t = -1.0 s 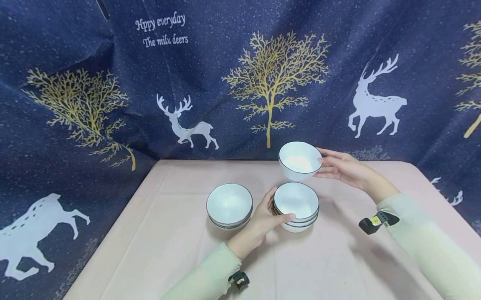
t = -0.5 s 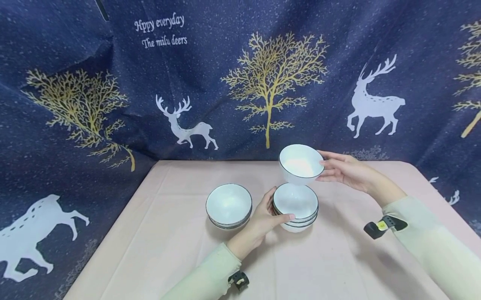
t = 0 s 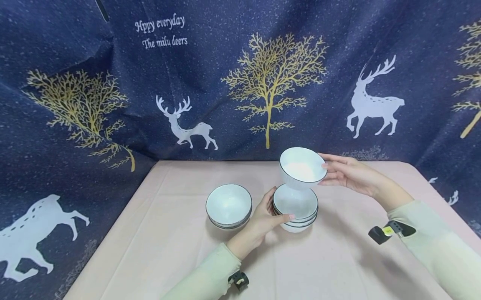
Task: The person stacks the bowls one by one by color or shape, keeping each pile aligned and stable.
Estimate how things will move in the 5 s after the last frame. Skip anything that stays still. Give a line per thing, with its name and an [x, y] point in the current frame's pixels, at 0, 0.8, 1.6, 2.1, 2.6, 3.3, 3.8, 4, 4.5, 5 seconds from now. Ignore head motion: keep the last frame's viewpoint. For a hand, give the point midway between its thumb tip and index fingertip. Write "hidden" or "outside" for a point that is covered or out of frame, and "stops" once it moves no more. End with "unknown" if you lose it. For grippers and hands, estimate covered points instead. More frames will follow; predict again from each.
white bowl with dark rim: [303, 167] [297, 182] [293, 189] [293, 192] [293, 192] [293, 193] [294, 194] stops
right hand: [320, 161] [312, 170] [308, 175] [308, 177] [307, 177] [307, 178] [309, 179] [309, 180] stops

